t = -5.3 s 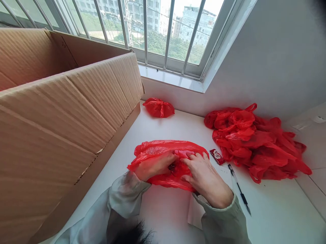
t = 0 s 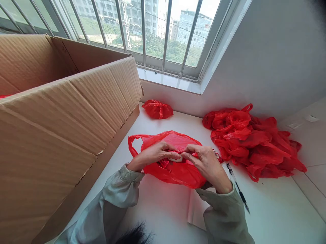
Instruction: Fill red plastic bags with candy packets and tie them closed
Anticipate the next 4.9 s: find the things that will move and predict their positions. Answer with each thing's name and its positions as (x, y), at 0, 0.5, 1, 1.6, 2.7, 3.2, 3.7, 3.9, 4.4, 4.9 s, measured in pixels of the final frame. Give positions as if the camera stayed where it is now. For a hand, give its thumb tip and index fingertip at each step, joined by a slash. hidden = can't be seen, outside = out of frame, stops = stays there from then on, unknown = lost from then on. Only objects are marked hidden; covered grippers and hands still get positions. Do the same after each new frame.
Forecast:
red plastic bag with candy: (171, 161) (169, 161) (172, 158) (170, 160) (176, 163) (184, 168) (179, 181) (177, 180) (171, 168) (175, 172)
left hand: (183, 157)/(180, 164) (179, 154)/(166, 157) (174, 157)/(175, 161) (141, 145)/(130, 156) (161, 156)/(162, 159) (201, 202)/(197, 165) (187, 146)/(183, 165) (187, 147)/(179, 165) (188, 161)/(174, 158) (176, 158)/(165, 161)
right hand: (184, 153)/(184, 161) (189, 163)/(186, 156) (193, 151)/(190, 153) (205, 148)/(201, 150) (225, 143)/(221, 142) (191, 156)/(187, 155) (188, 148)/(186, 140) (196, 141)/(198, 147) (180, 188)/(182, 194) (172, 163)/(169, 138)

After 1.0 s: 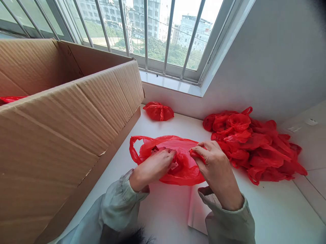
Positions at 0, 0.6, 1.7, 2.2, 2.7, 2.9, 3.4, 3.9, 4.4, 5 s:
red plastic bag with candy: (173, 160) (171, 161) (177, 164) (186, 169) (180, 182) (178, 181) (172, 169) (176, 173) (170, 181) (182, 150)
left hand: (175, 159)/(176, 163) (142, 146)/(132, 157) (162, 157)/(163, 161) (202, 204)/(198, 167) (188, 147)/(184, 167) (188, 149)/(180, 166) (190, 162)/(175, 159) (177, 159)/(167, 162) (169, 148)/(172, 160) (152, 137)/(145, 146)
right hand: (194, 152)/(190, 155) (205, 149)/(202, 151) (225, 145)/(222, 144) (192, 158)/(189, 156) (189, 150)/(187, 142) (197, 143)/(199, 149) (181, 189)/(183, 195) (173, 164)/(170, 140) (182, 146)/(181, 152) (208, 133)/(208, 141)

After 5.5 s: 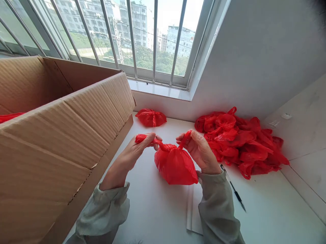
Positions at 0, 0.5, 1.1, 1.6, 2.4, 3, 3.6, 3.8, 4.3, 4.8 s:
red plastic bag with candy: (176, 165) (173, 161) (162, 160) (162, 164) (168, 170) (171, 168) (161, 168) (170, 162) (163, 170) (153, 168)
left hand: (157, 133)/(155, 151) (155, 131)/(148, 144) (143, 125)/(150, 139) (148, 128)/(143, 141) (174, 156)/(167, 160) (172, 154)/(163, 157) (163, 156)/(152, 154) (165, 158)/(159, 156) (164, 147)/(168, 146) (158, 149)/(157, 153)
right hand: (192, 132)/(187, 136) (186, 132)/(185, 134) (181, 133)/(180, 134) (175, 138)/(176, 145) (173, 142)/(167, 147) (171, 149)/(176, 158) (166, 171)/(176, 178) (175, 145)/(168, 143) (170, 142)/(165, 138) (165, 153)/(161, 155)

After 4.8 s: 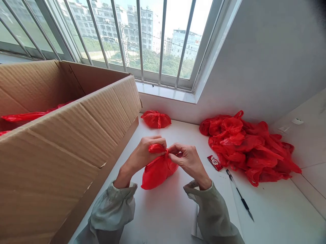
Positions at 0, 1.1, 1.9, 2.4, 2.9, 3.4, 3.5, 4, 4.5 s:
red plastic bag with candy: (159, 169) (163, 170) (163, 170) (160, 170) (161, 166) (162, 168) (162, 164) (160, 161) (156, 143)
left hand: (164, 150)/(164, 154) (173, 156)/(170, 154) (171, 163)/(168, 157) (168, 162)/(165, 157) (167, 159)/(165, 153) (146, 164)/(145, 162) (144, 160)/(144, 160) (144, 165)/(147, 157) (138, 139)/(142, 138)
right hand: (171, 155)/(167, 157) (172, 153)/(174, 155) (173, 160)/(174, 161) (170, 165)/(170, 157) (174, 154)/(174, 157) (182, 162)/(178, 163) (183, 159)/(180, 161) (176, 169)/(174, 159) (171, 148)/(168, 151)

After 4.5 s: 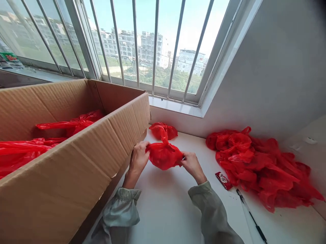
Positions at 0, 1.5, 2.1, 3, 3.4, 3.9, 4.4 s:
red plastic bag with candy: (165, 155) (156, 143) stops
red plastic bag with candy: hidden (212, 145) (180, 191) (167, 185) (169, 182) (171, 187) (179, 184)
left hand: (148, 150)/(151, 148) (167, 156)/(167, 159) (179, 190)/(186, 180) (168, 174)/(166, 175) (159, 171)/(156, 172) (173, 181)/(178, 180) (164, 163)/(161, 165)
right hand: (179, 161)/(176, 163) (217, 141)/(218, 143) (192, 185)/(192, 184) (182, 179)/(179, 176) (194, 180)/(196, 182) (181, 180)/(184, 181) (203, 184)/(208, 188)

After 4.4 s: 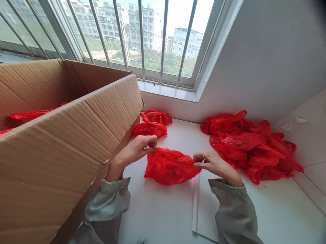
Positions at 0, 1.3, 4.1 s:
left hand: (155, 148)/(152, 150) (161, 176)/(158, 176) (159, 153)/(161, 157)
right hand: (194, 165)/(198, 169) (215, 146)/(219, 140) (180, 161)/(180, 158)

